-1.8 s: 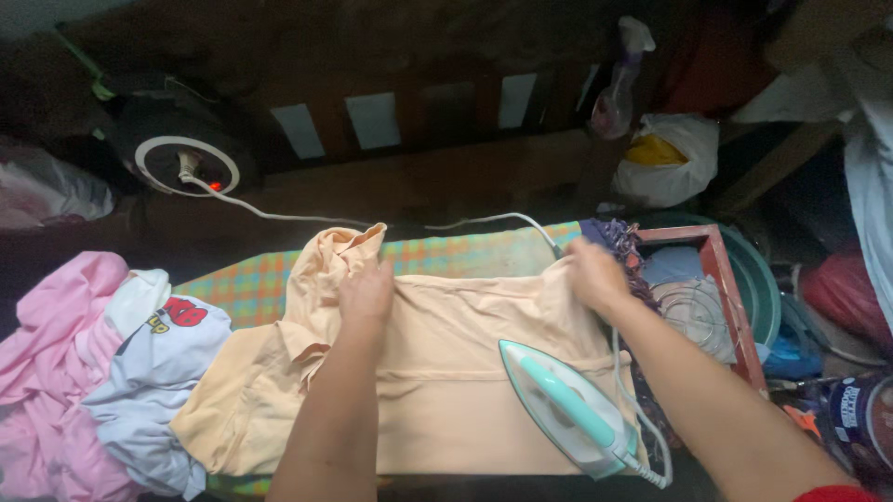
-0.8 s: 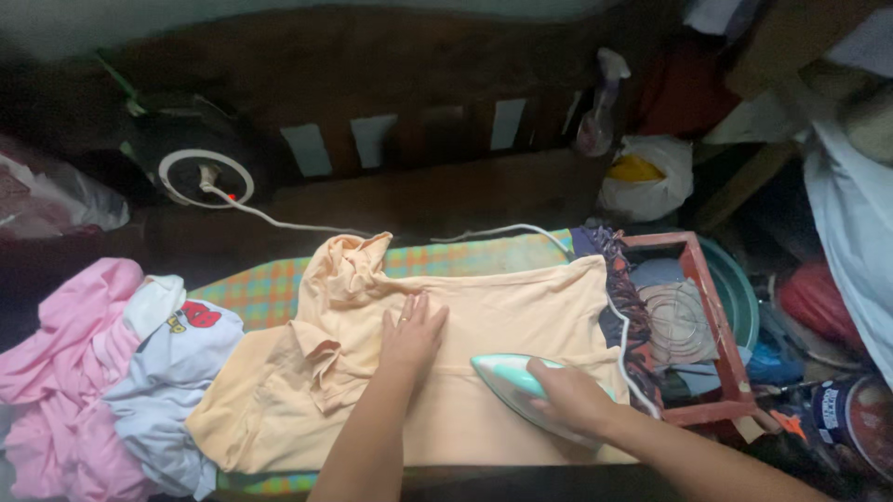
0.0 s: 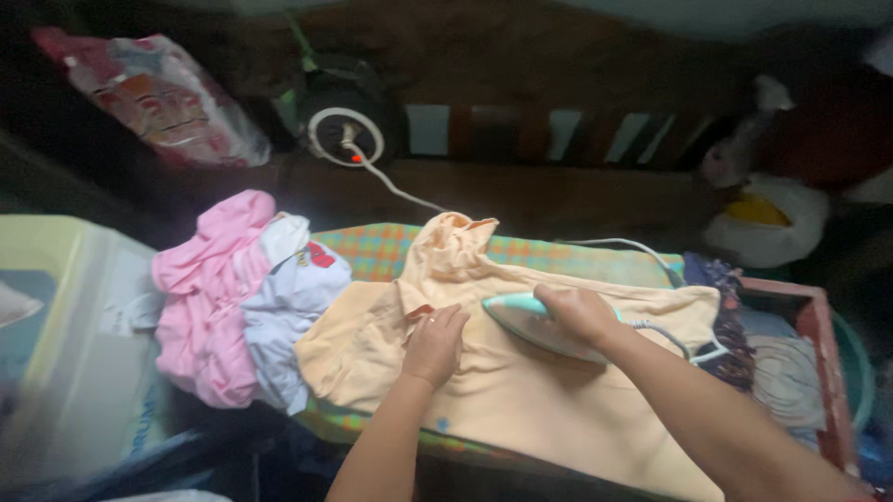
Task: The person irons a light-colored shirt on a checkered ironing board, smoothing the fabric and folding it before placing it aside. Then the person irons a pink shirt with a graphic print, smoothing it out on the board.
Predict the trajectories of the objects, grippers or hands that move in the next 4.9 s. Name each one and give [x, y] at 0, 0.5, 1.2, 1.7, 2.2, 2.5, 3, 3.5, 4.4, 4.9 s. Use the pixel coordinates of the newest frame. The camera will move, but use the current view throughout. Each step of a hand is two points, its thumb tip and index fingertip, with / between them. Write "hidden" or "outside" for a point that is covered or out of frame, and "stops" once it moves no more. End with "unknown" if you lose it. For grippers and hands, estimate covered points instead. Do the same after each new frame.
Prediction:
peach shirt: [509, 370] [505, 369] [502, 355] [494, 360] [504, 361] [494, 361] [489, 366] [478, 347] [493, 351] [493, 361]
teal and white iron: [547, 323] [505, 343] [424, 377] [548, 350] [502, 306] [477, 293] [493, 324] [434, 280] [510, 300] [510, 300]
left hand: [458, 334]/[465, 317] [351, 353]/[339, 350] [338, 373]/[333, 366] [347, 307]/[348, 285] [330, 294]/[340, 284] [317, 300]/[320, 295] [378, 277]/[375, 275] [362, 275]/[358, 269] [387, 332]/[377, 312] [394, 302]/[391, 305]
right hand: [544, 320]/[544, 304] [517, 345]/[507, 325] [410, 388]/[414, 359] [551, 349]/[563, 331] [509, 305]/[507, 289] [473, 288]/[478, 263] [499, 327]/[494, 312] [434, 281]/[436, 259] [428, 356]/[416, 328] [421, 377]/[406, 360]

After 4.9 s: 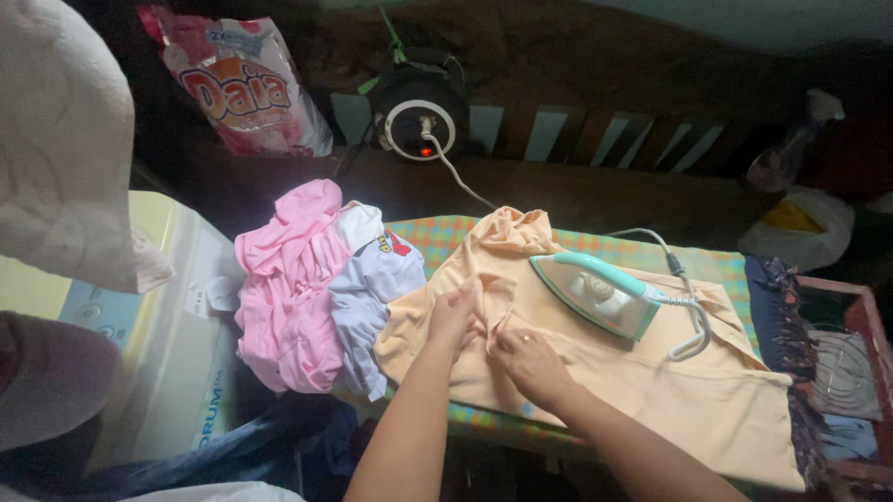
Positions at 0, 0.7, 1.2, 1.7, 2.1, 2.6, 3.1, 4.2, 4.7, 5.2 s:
peach shirt: [579, 351] [581, 346] [586, 355] [583, 359] [573, 346] [572, 361] [573, 324] [570, 333] [575, 317] [569, 359]
teal and white iron: [597, 293] [597, 293] [597, 293] [597, 293] [588, 283] [543, 306] [479, 341] [496, 377] [501, 355] [596, 311]
left hand: [474, 292]/[464, 296] [486, 279]/[485, 276] [452, 306]/[456, 299] [431, 369]/[438, 353] [439, 318]/[428, 322] [445, 331]/[425, 300] [437, 368]/[421, 358] [431, 382]/[412, 367] [424, 387]/[417, 378] [435, 303]/[435, 295]
right hand: [508, 365]/[492, 349] [524, 356]/[522, 340] [539, 334]/[539, 312] [523, 388]/[521, 384] [592, 284]/[604, 254] [556, 314]/[543, 289] [477, 340]/[470, 312] [498, 382]/[495, 365] [501, 351]/[498, 338] [602, 307]/[602, 293]

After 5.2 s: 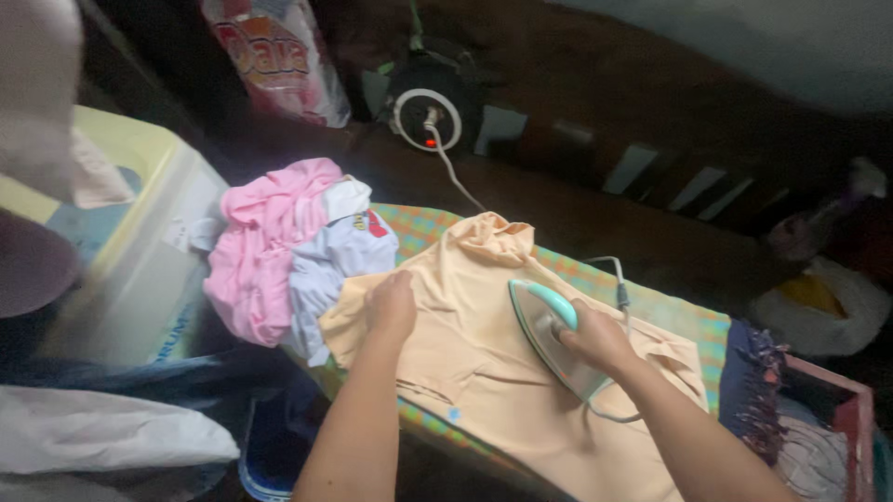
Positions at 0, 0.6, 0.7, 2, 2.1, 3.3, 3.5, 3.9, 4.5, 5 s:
peach shirt: [519, 374] [521, 376] [524, 381] [509, 366] [510, 366] [497, 366] [499, 366] [506, 367] [511, 366] [521, 376]
teal and white iron: [558, 335] [532, 327] [517, 331] [624, 370] [629, 371] [611, 368] [610, 368] [686, 390] [588, 350] [488, 296]
left hand: [405, 286]/[408, 279] [421, 266]/[412, 264] [416, 254]/[410, 259] [489, 277]/[493, 256] [506, 293]/[512, 271] [503, 295]/[504, 277] [503, 296]/[505, 275] [500, 308]/[506, 277] [450, 295]/[438, 256] [419, 266]/[405, 270]
right hand: [562, 332]/[568, 318] [536, 328]/[538, 313] [527, 333]/[521, 317] [631, 364]/[642, 356] [685, 346]/[684, 346] [632, 374]/[644, 361] [626, 372]/[638, 354] [714, 398]/[722, 361] [608, 352]/[611, 335] [490, 294]/[499, 275]

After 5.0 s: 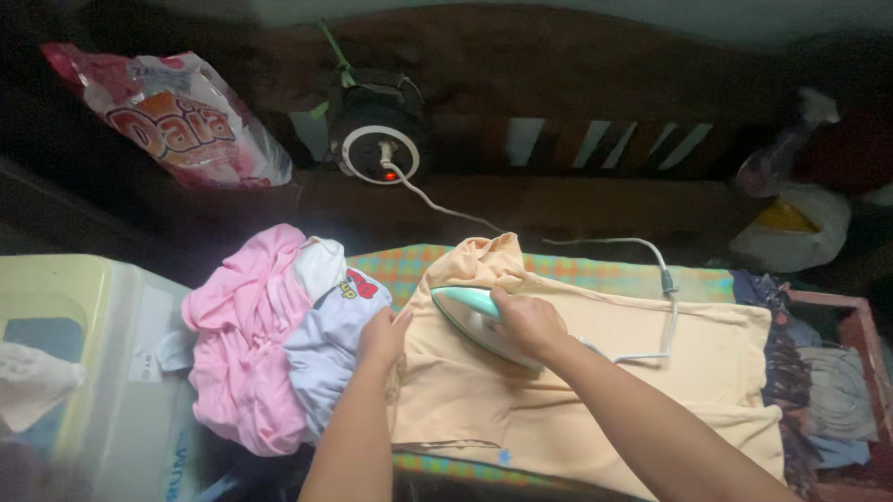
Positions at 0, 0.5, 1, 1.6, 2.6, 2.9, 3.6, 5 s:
peach shirt: [544, 383] [548, 374] [536, 367] [536, 367] [559, 377] [544, 381] [551, 373] [559, 380]
teal and white iron: [491, 323] [605, 337] [711, 355] [830, 385] [855, 384] stops
left hand: [410, 314]/[396, 322] [521, 299]/[515, 262] [644, 360]/[632, 307] [668, 367]/[659, 319] [476, 258]/[457, 243] [452, 242]/[451, 249] [463, 238]/[457, 231] [445, 226]/[453, 223]
right hand: [496, 326]/[498, 303] [620, 340]/[626, 319] [733, 358]/[744, 340] [859, 385]/[879, 372] [708, 312]/[714, 295] [575, 279]/[576, 267] [515, 212]/[518, 219] [727, 332]/[705, 306]

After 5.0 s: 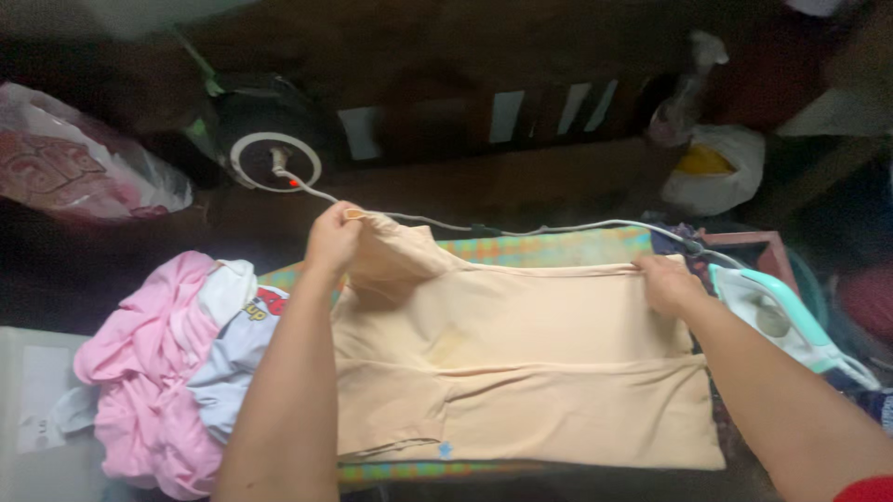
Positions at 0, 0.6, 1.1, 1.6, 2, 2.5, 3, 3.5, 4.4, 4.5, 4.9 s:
peach shirt: [495, 363] [517, 378] [510, 398] [511, 408] [507, 415] [506, 412] [506, 412] [506, 412] [514, 416] [510, 408] [501, 409]
teal and white iron: [770, 321] [770, 321] [770, 321] [770, 321] [770, 321] [777, 330] [663, 334] [618, 374] [481, 382] [470, 382] [493, 385]
left hand: [356, 223]/[365, 219] [318, 292]/[333, 293] [334, 404]/[347, 410] [384, 395]/[388, 390] [547, 376]/[568, 331] [596, 378]/[622, 332] [549, 374]/[548, 319] [497, 407]/[497, 357] [372, 345]/[347, 327] [369, 334]/[348, 329] [344, 330]/[341, 338]
right hand: [659, 287]/[637, 264] [699, 311]/[695, 304] [723, 396]/[713, 390] [736, 403]/[725, 389] [784, 363]/[783, 340] [795, 327]/[816, 315] [675, 335]/[669, 311] [624, 369]/[636, 349] [475, 386]/[485, 363] [462, 386]/[472, 361] [486, 389]/[494, 367]

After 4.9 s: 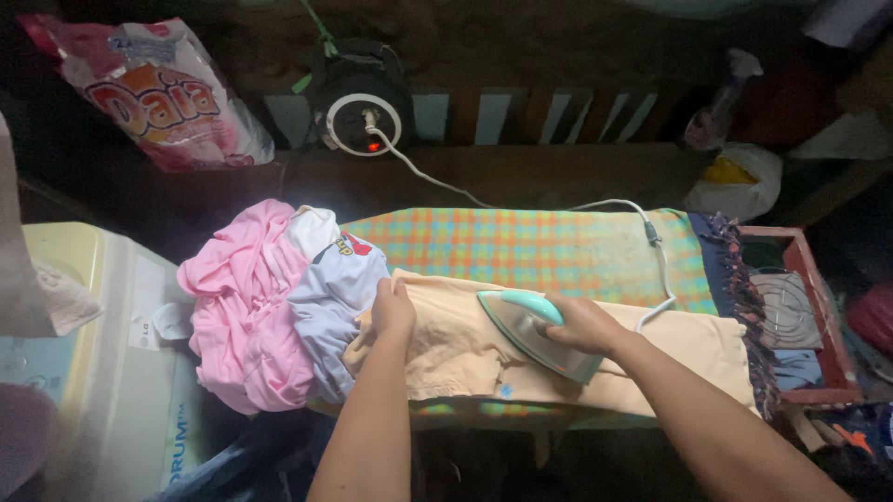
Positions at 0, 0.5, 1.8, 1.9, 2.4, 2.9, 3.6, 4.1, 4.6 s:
peach shirt: [544, 356] [540, 352] [521, 340] [521, 340] [544, 362] [534, 358] [537, 353] [552, 344] [548, 347]
teal and white iron: [539, 333] [469, 306] [685, 355] [658, 354] [545, 330] [479, 315] [487, 325] [556, 341] [516, 343]
left hand: [400, 280]/[394, 289] [405, 290]/[389, 286] [579, 364]/[565, 324] [568, 364]/[550, 325] [449, 366]/[413, 337] [397, 365]/[384, 360] [389, 378]/[399, 363] [426, 271]/[417, 275] [414, 294]/[406, 286]
right hand: [538, 329]/[544, 314] [465, 300]/[462, 281] [693, 351]/[691, 326] [659, 351]/[659, 327] [546, 326]/[540, 307] [478, 311]/[478, 292] [481, 318]/[484, 302] [553, 331]/[557, 315] [525, 337]/[525, 318]

